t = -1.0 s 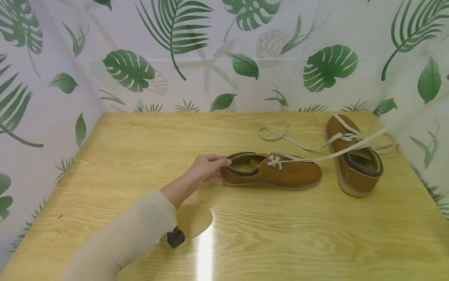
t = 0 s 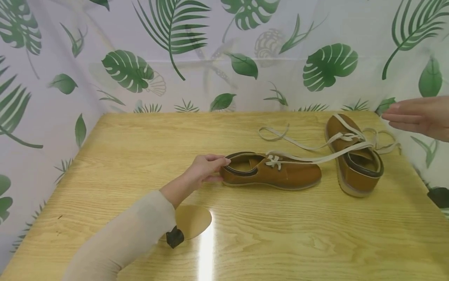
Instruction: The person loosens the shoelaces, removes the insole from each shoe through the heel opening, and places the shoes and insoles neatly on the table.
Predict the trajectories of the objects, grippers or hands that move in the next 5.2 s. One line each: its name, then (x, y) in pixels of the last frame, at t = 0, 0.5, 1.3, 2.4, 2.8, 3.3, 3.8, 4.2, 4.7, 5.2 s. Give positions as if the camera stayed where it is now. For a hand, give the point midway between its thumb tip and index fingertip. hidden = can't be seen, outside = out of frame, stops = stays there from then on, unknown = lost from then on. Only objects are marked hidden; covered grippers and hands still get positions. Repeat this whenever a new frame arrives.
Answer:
left hand: (235, 159) (235, 159) (235, 159) (236, 158) (245, 150) (254, 161) (250, 160) (249, 163) stops
right hand: (376, 107) (338, 127) (290, 160) unknown

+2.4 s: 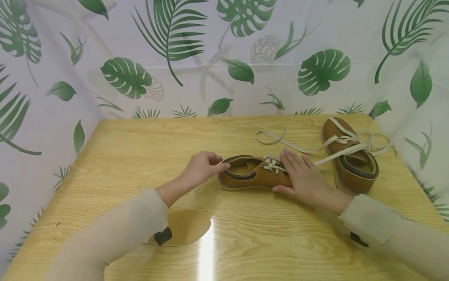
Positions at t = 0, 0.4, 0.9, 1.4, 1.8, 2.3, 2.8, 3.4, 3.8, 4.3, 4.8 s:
left hand: (234, 162) (242, 153) (251, 164) (247, 163) (246, 166) (246, 167) (247, 169) (246, 168) (246, 167) (253, 159) (244, 154)

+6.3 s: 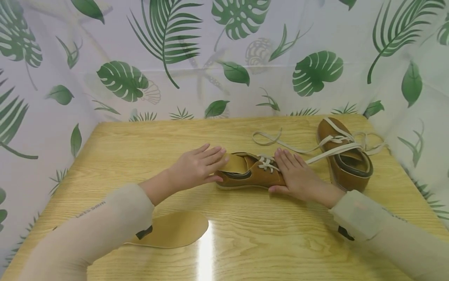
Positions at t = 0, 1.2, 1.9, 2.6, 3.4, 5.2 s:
tan insole: (233, 164) (232, 165) (227, 165) (217, 162) (204, 162) (170, 185)
left hand: (232, 167) (228, 165) (218, 167) (205, 169) (189, 168) (152, 186)

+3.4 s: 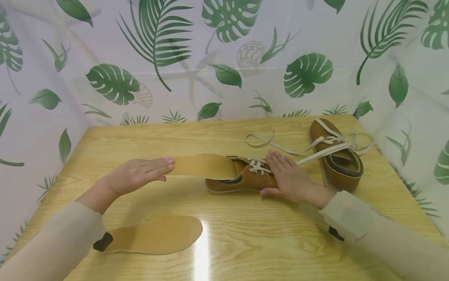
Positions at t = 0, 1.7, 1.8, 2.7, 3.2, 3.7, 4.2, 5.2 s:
tan insole: (194, 165) (161, 188) (160, 188) (156, 189) (184, 186) stops
left hand: (181, 171) (144, 190) unknown

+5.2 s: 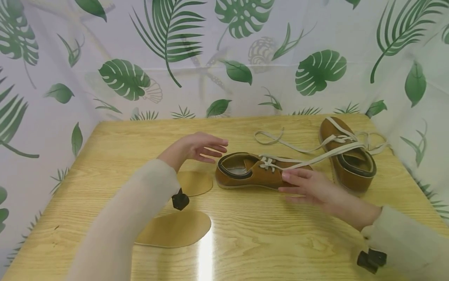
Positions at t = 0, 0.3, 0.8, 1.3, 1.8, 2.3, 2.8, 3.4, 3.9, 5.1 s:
brown leather shoe: (264, 173) (264, 173) (264, 173) (265, 173) (264, 172) (262, 166) (262, 165) (264, 163) (269, 161) (291, 156)
left hand: (234, 144) (237, 146) (242, 150) (245, 153) (244, 157) (246, 158) (250, 160) (254, 162) (261, 162) (284, 158)
right hand: (283, 172) (285, 179) (269, 184) (255, 177) (254, 172) (268, 171) (273, 168) (273, 162) (280, 160) (302, 156)

